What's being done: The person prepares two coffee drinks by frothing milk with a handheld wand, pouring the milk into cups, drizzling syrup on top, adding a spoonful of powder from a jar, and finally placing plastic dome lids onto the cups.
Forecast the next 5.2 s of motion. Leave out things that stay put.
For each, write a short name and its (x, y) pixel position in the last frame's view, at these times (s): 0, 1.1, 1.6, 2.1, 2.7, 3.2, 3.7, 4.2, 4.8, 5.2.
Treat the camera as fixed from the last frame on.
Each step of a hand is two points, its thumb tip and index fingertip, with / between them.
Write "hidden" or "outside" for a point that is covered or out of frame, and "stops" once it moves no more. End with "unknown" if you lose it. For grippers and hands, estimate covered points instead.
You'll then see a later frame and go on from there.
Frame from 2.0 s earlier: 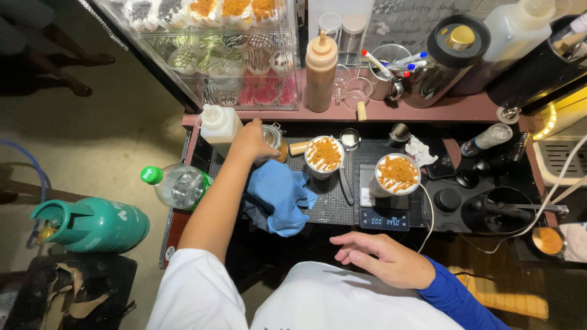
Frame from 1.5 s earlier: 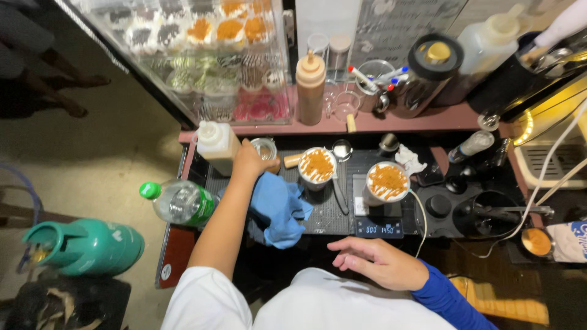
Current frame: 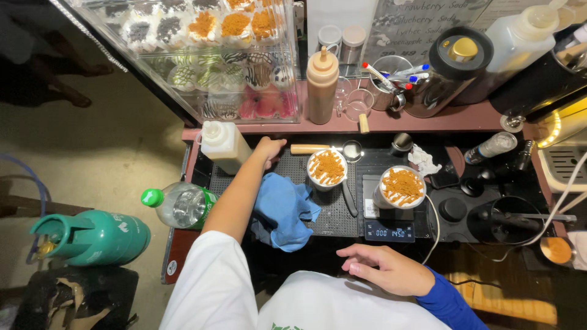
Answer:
blue cloth: (284, 211) (285, 200) (272, 201) stops
clear plastic dome lid: hidden hidden hidden hidden hidden outside outside outside outside (356, 307)
clear plastic dome lid: hidden hidden hidden hidden hidden hidden hidden hidden outside (299, 281)
left hand: (285, 138)/(279, 140) (283, 225)/(281, 215) (263, 221)/(249, 218) outside/(221, 312) outside outside outside outside outside (326, 302)/(271, 279)
right hand: (351, 268)/(339, 257) (305, 223)/(306, 221) (301, 229)/(303, 209) outside outside outside outside outside outside (316, 263)/(307, 287)

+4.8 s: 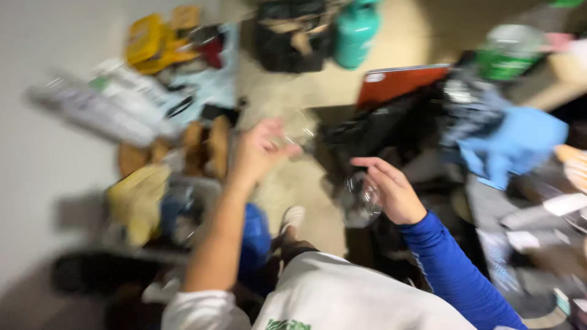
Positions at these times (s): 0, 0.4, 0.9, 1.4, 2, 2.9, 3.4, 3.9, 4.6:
clear plastic dome lid: (360, 199) (457, 245) (567, 212) outside (552, 177) (547, 176) (535, 175) (554, 177) (554, 177)
clear plastic dome lid: (293, 134) (469, 183) (509, 145) (571, 98) (536, 101) hidden hidden (575, 180) outside
left hand: (297, 149)/(281, 122) (457, 217)/(460, 155) (487, 110)/(531, 153) (556, 67)/(581, 113) (529, 79)/(555, 96) (487, 190)/(537, 159) (499, 180)/(524, 164) (546, 212)/outside (568, 237)/(564, 232)
right hand: (371, 169)/(356, 163) (488, 196)/(448, 198) (558, 199)/outside outside (553, 166)/(585, 154) (535, 174)/(570, 152) (528, 177)/(564, 149) (536, 183)/(582, 171) outside

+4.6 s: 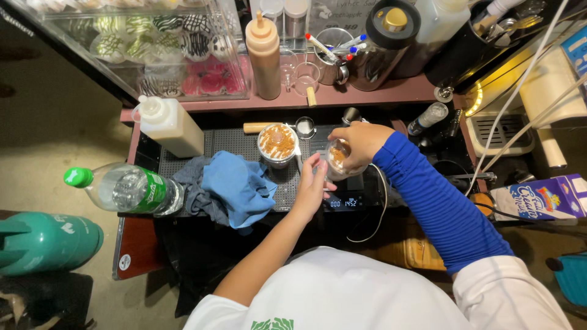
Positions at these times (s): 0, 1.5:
left hand: (323, 164)/(319, 155) (328, 146)/(324, 141)

